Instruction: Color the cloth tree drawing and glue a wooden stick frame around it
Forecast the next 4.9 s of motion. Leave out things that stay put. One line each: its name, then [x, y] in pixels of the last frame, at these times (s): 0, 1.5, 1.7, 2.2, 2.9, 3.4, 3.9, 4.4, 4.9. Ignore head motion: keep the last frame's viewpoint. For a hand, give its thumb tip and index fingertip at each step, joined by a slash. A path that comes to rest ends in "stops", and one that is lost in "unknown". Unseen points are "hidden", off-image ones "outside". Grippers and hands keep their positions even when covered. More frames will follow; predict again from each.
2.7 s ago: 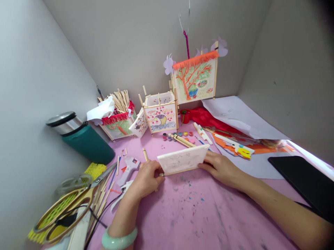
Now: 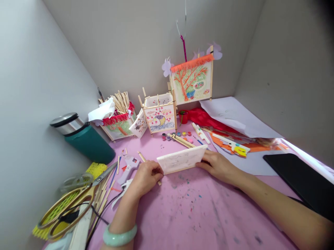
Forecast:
white cloth panel with green drawing: [181, 160] [172, 142] [168, 140] [173, 151] [175, 149] [176, 149] stops
wooden stick with black marks: [142, 158] [142, 158] [142, 158] [142, 158] [142, 158] [147, 171] [150, 171] [147, 152] [151, 146]
left hand: [160, 176]/[164, 176] [167, 170]/[169, 169] [170, 168]/[170, 168] [159, 162]/[159, 152] [156, 161]/[157, 157] [150, 167]/[145, 165] [152, 171]/[151, 165] [154, 159]/[156, 159] [158, 155]/[159, 154]
right hand: [197, 163]/[191, 162] [206, 145]/[203, 138] [197, 144]/[193, 141] [193, 146]/[191, 147] [189, 156]/[188, 158] [191, 155]/[196, 161] [192, 155]/[199, 161] stops

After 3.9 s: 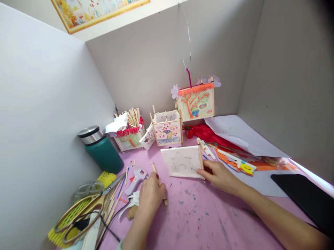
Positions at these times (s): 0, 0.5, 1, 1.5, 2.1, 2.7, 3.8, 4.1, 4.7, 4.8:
white cloth panel with green drawing: [183, 162] [185, 161] [184, 161] [184, 161] [184, 160] [185, 160] [184, 157] [186, 158] [190, 161] [193, 162]
wooden stick with black marks: [159, 182] [158, 163] [161, 158] [164, 159] [164, 159] [165, 162] [164, 158] [167, 164] [168, 176] [168, 174]
left hand: [160, 183]/[158, 177] [162, 172]/[163, 171] [165, 168]/[166, 166] [167, 170]/[168, 166] [169, 171]/[170, 168] [169, 172]/[171, 170] [168, 170]/[168, 164] [176, 176]/[174, 175] [177, 178]/[177, 183] [177, 177]/[177, 181]
right hand: [198, 170]/[205, 175] [200, 169]/[205, 174] [200, 169]/[203, 173] [200, 169]/[203, 173] [200, 168]/[202, 173] [200, 168]/[201, 171] [200, 163]/[198, 164] [204, 159]/[200, 156] [198, 161]/[195, 158] [189, 180]/[188, 181]

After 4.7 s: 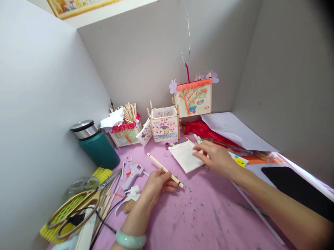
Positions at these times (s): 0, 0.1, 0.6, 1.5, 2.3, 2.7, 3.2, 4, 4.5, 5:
wooden stick with black marks: [165, 170] [166, 168] [168, 167] [175, 173] [178, 183] [179, 183] [177, 183] [192, 184] [196, 183] [197, 183]
lilac hot glue gun: [135, 172] [135, 172] [135, 172] [135, 172] [135, 172] [135, 172] [136, 169] [184, 174] [188, 175] [188, 176]
left hand: [174, 172]/[174, 177] [174, 171]/[174, 175] [176, 170]/[176, 175] [157, 160]/[158, 160] [161, 181]/[163, 179] [162, 182]/[165, 182] [138, 173]/[130, 168] [185, 184]/[183, 184] [186, 181]/[182, 190] [186, 181]/[181, 189]
right hand: [194, 155]/[192, 152] [185, 174]/[185, 175] [184, 186]/[187, 192] [195, 182]/[194, 186] [203, 186]/[202, 186] [200, 183]/[201, 186] [202, 186]/[202, 184] stops

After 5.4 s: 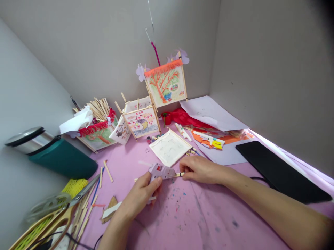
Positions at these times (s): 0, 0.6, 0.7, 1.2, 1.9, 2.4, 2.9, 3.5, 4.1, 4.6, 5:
wooden stick with black marks: [177, 175] [174, 176] [173, 176] [169, 177] [160, 178] [159, 178] [159, 178] [160, 178] [163, 177] [168, 177] [174, 176]
lilac hot glue gun: [161, 172] [155, 172] [154, 172] [146, 173] [131, 176] [123, 178] [121, 178] [129, 177] [138, 177] [149, 176] [158, 175]
left hand: [162, 177]/[160, 187] [158, 177]/[153, 187] [156, 177]/[151, 189] [149, 178]/[143, 190] [135, 181]/[128, 192] [126, 183]/[119, 195] [127, 184]/[116, 195] [132, 183]/[124, 194] [141, 183]/[133, 193] [150, 182]/[143, 191] [159, 180]/[153, 188]

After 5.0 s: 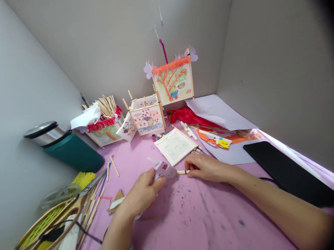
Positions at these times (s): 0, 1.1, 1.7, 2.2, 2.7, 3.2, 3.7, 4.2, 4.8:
white cloth panel with green drawing: [176, 146] [176, 146] [176, 146] [176, 146] [176, 146] [175, 146] [173, 144] [168, 142] [164, 156]
wooden stick with black marks: [181, 172] [173, 173] [181, 172] [165, 173] stops
lilac hot glue gun: [164, 171] [152, 170] [164, 172] [126, 161] [123, 167] [118, 171] stops
left hand: [166, 176]/[159, 183] [155, 176]/[147, 185] [166, 178]/[160, 185] [132, 165]/[130, 167] [124, 171]/[117, 163] [162, 153]/[164, 160] [161, 149]/[161, 153] [152, 149]/[153, 148] [146, 155]/[147, 151]
right hand: [190, 174]/[189, 172] [190, 174]/[190, 173] [190, 174]/[189, 173] [190, 175]/[190, 174] [193, 155]/[192, 156] [192, 140]/[192, 142] [190, 140]/[190, 142] [188, 144]/[191, 146] [188, 154]/[185, 154]

